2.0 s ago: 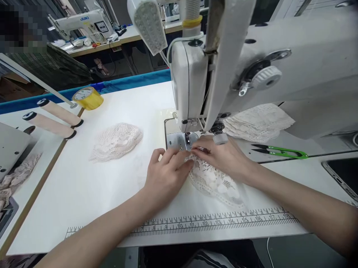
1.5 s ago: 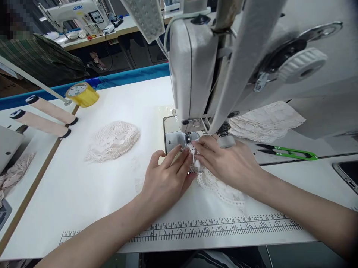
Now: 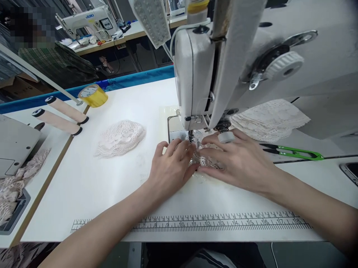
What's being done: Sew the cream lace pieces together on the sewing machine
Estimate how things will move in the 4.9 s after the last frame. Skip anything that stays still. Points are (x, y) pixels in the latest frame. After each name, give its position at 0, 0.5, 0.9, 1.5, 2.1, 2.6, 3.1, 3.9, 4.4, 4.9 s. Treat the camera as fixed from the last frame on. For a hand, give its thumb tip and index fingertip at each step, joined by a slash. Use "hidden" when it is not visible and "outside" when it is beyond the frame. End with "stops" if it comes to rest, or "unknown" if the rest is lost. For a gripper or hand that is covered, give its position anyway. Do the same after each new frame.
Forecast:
cream lace piece: (205, 158) (200, 145) (199, 142) (198, 144) (196, 144) (195, 146) (195, 146) (205, 151) (182, 153) (178, 135)
left hand: (196, 160)/(197, 147) (193, 143)/(193, 147) (193, 160)/(199, 156) (194, 159)/(196, 152) (193, 157)/(194, 151) (192, 154)/(192, 148) (191, 151)/(191, 144) (195, 158)/(193, 153) (166, 143)/(169, 137) (193, 162)/(196, 148)
right hand: (200, 162)/(203, 150) (204, 147)/(205, 142) (207, 151)/(201, 155) (208, 148)/(200, 150) (201, 152)/(197, 145) (200, 152)/(197, 144) (201, 148)/(198, 141) (215, 140)/(203, 136) (223, 143)/(206, 150) (212, 152)/(196, 154)

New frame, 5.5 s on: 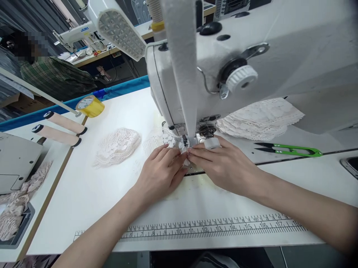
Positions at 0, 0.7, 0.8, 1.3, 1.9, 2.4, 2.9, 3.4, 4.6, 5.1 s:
cream lace piece: (171, 141) (181, 150) (181, 149) (172, 144) (170, 143) (169, 140) (168, 138) (167, 132) (127, 197) (117, 146)
left hand: (184, 165)/(188, 155) (186, 152)/(186, 146) (187, 148)/(184, 146) (182, 164)/(188, 154) (182, 162)/(188, 152) (182, 161)/(188, 153) (182, 160)/(188, 152) (184, 155)/(187, 142) (119, 192)/(121, 188) (110, 132)/(110, 136)
right hand: (202, 156)/(189, 156) (192, 144)/(193, 146) (192, 143)/(192, 145) (197, 156)/(192, 161) (193, 159)/(189, 157) (195, 156)/(190, 156) (194, 153)/(190, 154) (193, 151)/(189, 150) (124, 173)/(138, 182) (126, 129)/(129, 130)

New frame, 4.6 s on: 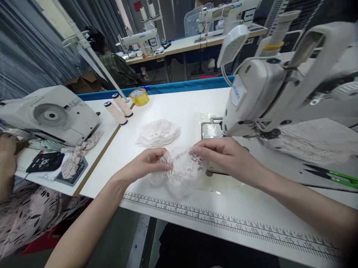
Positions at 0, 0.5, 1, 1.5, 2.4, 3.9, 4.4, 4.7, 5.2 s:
cream lace piece: (179, 171) (159, 132) (163, 131) (158, 132) stops
cream lace piece: hidden hidden hidden (289, 132) (295, 137) (219, 183) (222, 180) stops
left hand: (173, 165)/(170, 164) (155, 120)/(153, 123) (160, 125)/(160, 119) (210, 138)/(214, 134) (214, 152)/(221, 149) (229, 170)/(220, 163) (218, 161)/(213, 164) stops
right hand: (192, 148)/(194, 161) (171, 120)/(171, 122) (202, 160)/(197, 162) (312, 133)/(307, 133) (313, 137)/(314, 133) (225, 161)/(226, 164) (235, 162)/(228, 160) (234, 162)/(228, 159) (235, 164)/(228, 162)

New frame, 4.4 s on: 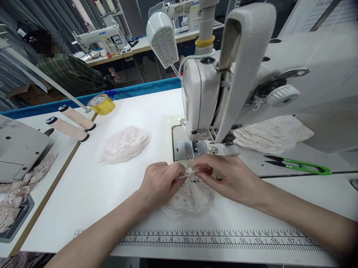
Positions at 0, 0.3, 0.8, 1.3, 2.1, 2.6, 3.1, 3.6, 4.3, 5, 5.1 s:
cream lace piece: (189, 195) (188, 196) (190, 197) (190, 197) (198, 191) (199, 182) (199, 175) (200, 174) (198, 166) (199, 156) (199, 153)
left hand: (185, 172)/(179, 177) (185, 172)/(180, 178) (184, 172)/(181, 178) (181, 176)/(187, 177) (195, 172)/(193, 159) (200, 179)/(202, 163) (201, 174)/(200, 157) (201, 174)/(199, 156) (199, 184)/(193, 174) (194, 165)/(198, 165) (195, 160)/(188, 169)
right hand: (200, 171)/(194, 170) (200, 171)/(194, 169) (201, 173)/(194, 172) (206, 188)/(194, 191) (200, 158)/(198, 163) (209, 161)/(203, 161) (211, 160)/(205, 158) (211, 157)/(204, 151) (214, 175)/(217, 175) (213, 157)/(210, 161) (213, 151)/(215, 158)

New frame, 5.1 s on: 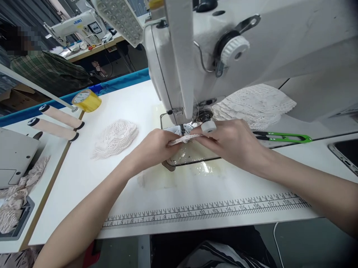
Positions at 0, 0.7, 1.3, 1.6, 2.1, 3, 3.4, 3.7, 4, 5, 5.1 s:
cream lace piece: (185, 136) (185, 145) (185, 140) (184, 138) (183, 135) (180, 139) (179, 133) (179, 133) (179, 133) (172, 124) (172, 124)
left hand: (182, 144)/(176, 153) (182, 160)/(191, 151) (180, 155)/(189, 146) (181, 150)/(188, 140) (179, 141)/(185, 145) (183, 157)/(189, 148) (181, 149)/(187, 139) (184, 155)/(187, 145) (184, 155)/(188, 145) (184, 151)/(186, 137) (184, 150)/(185, 137)
right hand: (198, 133)/(202, 140) (200, 149)/(196, 157) (200, 144)/(197, 154) (198, 140)/(196, 147) (194, 133)/(191, 139) (195, 141)/(191, 145) (195, 134)/(190, 138) (192, 144)/(188, 141) (192, 143)/(188, 141) (190, 140)/(189, 140) (191, 140)/(189, 140)

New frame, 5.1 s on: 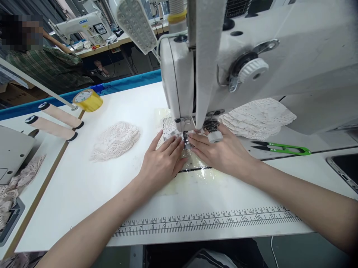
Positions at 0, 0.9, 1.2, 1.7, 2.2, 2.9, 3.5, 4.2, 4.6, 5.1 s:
cream lace piece: (175, 129) (192, 159) (195, 161) (196, 161) (195, 159) (192, 153) (192, 153) (187, 149) (187, 146) (186, 141)
left hand: (186, 156)/(188, 143) (180, 153)/(188, 148) (189, 162)/(190, 147) (190, 165)/(191, 148) (190, 162)/(190, 146) (189, 165)/(190, 155) (184, 163)/(189, 152) (183, 159)/(189, 149) (182, 158)/(189, 149) (184, 156)/(188, 147)
right hand: (193, 146)/(191, 146) (202, 148)/(190, 150) (201, 147)/(195, 146) (199, 146)/(195, 141) (201, 144)/(195, 142) (201, 152)/(193, 156) (201, 153)/(194, 159) (202, 149)/(192, 153) (199, 151)/(191, 154) (198, 150)/(190, 151)

